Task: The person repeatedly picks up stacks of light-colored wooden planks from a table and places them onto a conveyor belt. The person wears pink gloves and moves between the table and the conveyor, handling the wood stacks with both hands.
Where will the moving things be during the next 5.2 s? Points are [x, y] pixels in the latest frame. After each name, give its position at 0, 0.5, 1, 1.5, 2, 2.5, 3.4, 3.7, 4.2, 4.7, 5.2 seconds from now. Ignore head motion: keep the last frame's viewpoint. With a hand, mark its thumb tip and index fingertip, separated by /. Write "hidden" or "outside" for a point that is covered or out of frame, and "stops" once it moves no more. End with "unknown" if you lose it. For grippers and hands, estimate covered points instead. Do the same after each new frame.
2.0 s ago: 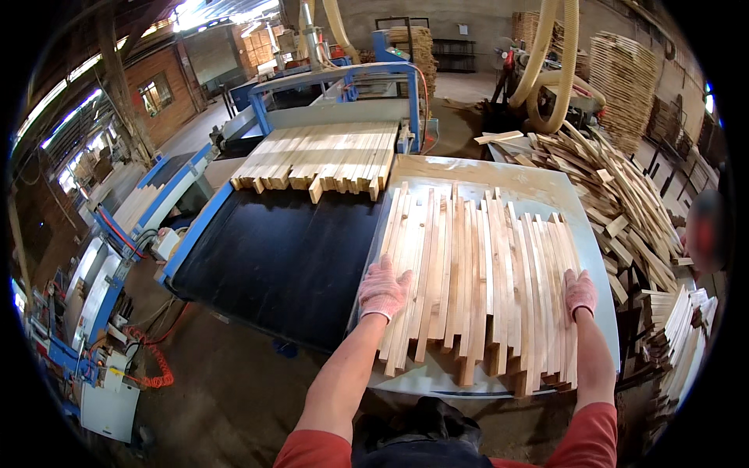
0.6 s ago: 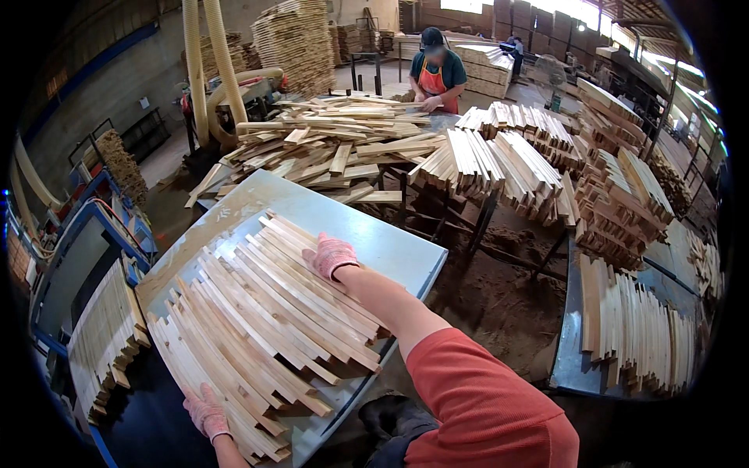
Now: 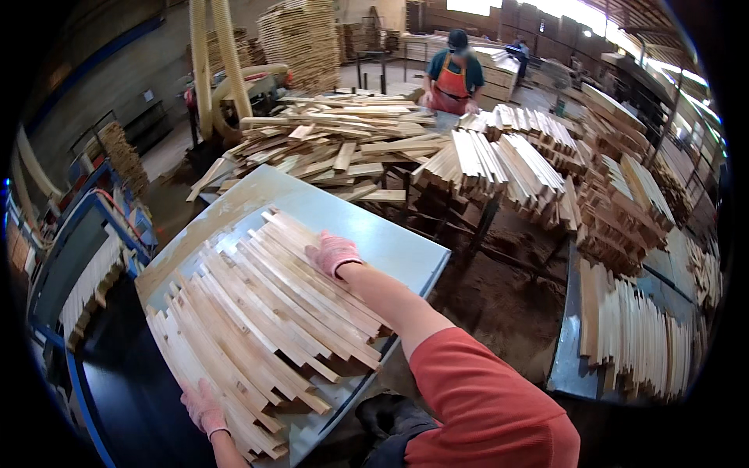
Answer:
wide batch of wooden strips: [267, 328] [241, 343] [246, 336] [201, 376] [120, 458] [117, 444] hidden hidden hidden hidden hidden
left hand: [204, 380]/[184, 381] [216, 376]/[191, 381] [220, 375]/[192, 375] [182, 403]/[161, 399] [133, 461]/[121, 460] unknown
right hand: [312, 247]/[330, 241] [319, 242]/[338, 227] [348, 231]/[366, 240] [311, 277]/[334, 283] [180, 407]/[197, 409] [162, 439]/[173, 433] [486, 422]/[478, 423] [509, 412]/[498, 414] [541, 304]/[536, 308] [568, 176]/[568, 179] [545, 179]/[541, 182]

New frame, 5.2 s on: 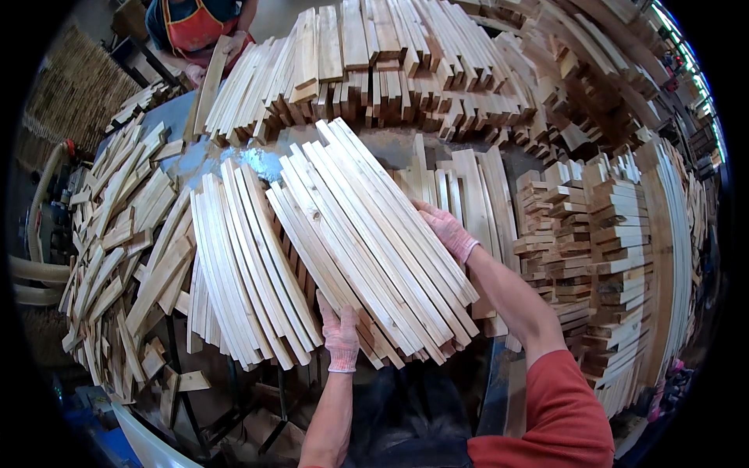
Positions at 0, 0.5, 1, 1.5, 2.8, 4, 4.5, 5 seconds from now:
stacked bundle of wooden strips: [372, 240] [372, 245] [372, 245] [384, 249] outside outside stops
left hand: [348, 306]/[319, 290] [351, 294]/[328, 284] [347, 286]/[319, 278] [355, 284]/[325, 266] outside outside outside outside
right hand: [422, 209]/[415, 201] [422, 211]/[411, 207] [416, 210]/[410, 202] [426, 204]/[415, 198] outside outside outside outside

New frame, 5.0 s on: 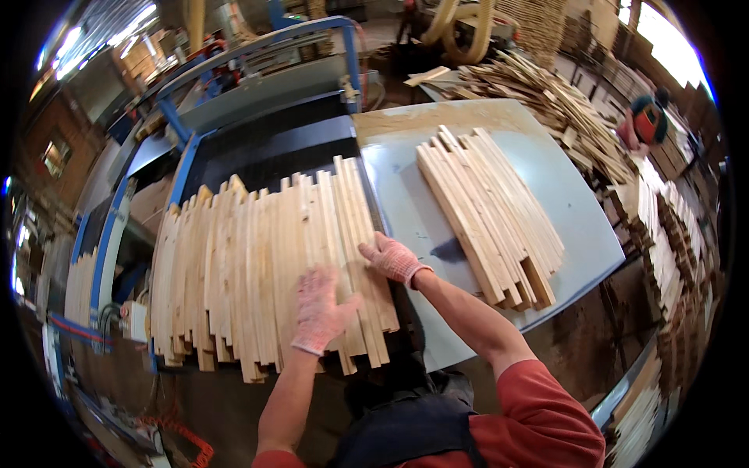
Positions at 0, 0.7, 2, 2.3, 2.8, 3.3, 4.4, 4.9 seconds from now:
stacked bundle of wooden strips: [489, 216] [489, 216] [489, 216] [489, 216] [489, 216] [489, 216] [489, 216] [466, 222]
narrow layer of wooden strips: [330, 263] [307, 135] stops
small bunch of wooden strips: hidden [447, 220] [373, 244] [352, 201] [316, 139] hidden hidden hidden
left hand: [352, 299]/[326, 270] [271, 325]/[244, 305] [138, 333]/[124, 325] [209, 390]/[219, 377] [319, 426]/[322, 428] [337, 368]/[338, 368] [430, 290]/[413, 260] [437, 266]/[410, 242]
right hand: [361, 250]/[381, 234] [443, 237]/[435, 213] [388, 223]/[394, 215] [391, 226]/[395, 218] [397, 317]/[386, 315] [463, 438]/[465, 437] [545, 251]/[563, 232] [507, 209]/[521, 219]

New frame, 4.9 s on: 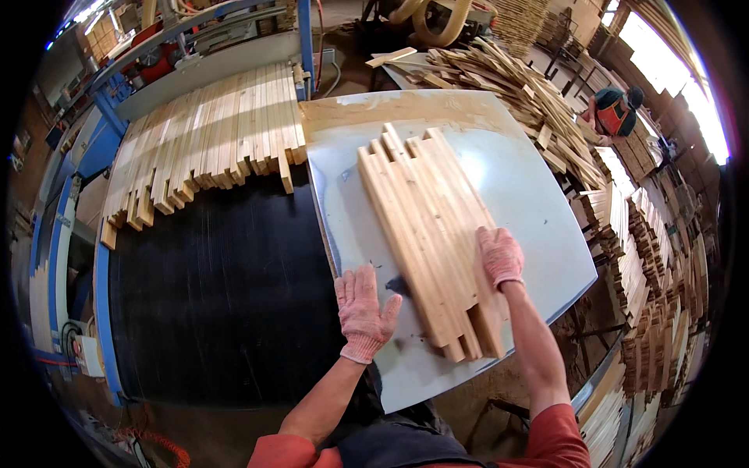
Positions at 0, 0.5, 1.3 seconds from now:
stacked bundle of wooden strips: [433, 240] [414, 253] hidden
left hand: [398, 299]/[366, 268] [367, 288]/[349, 263] [499, 381]/[498, 376]
right hand: [483, 229]/[496, 239] [465, 272]/[476, 250] [484, 454]/[479, 457]

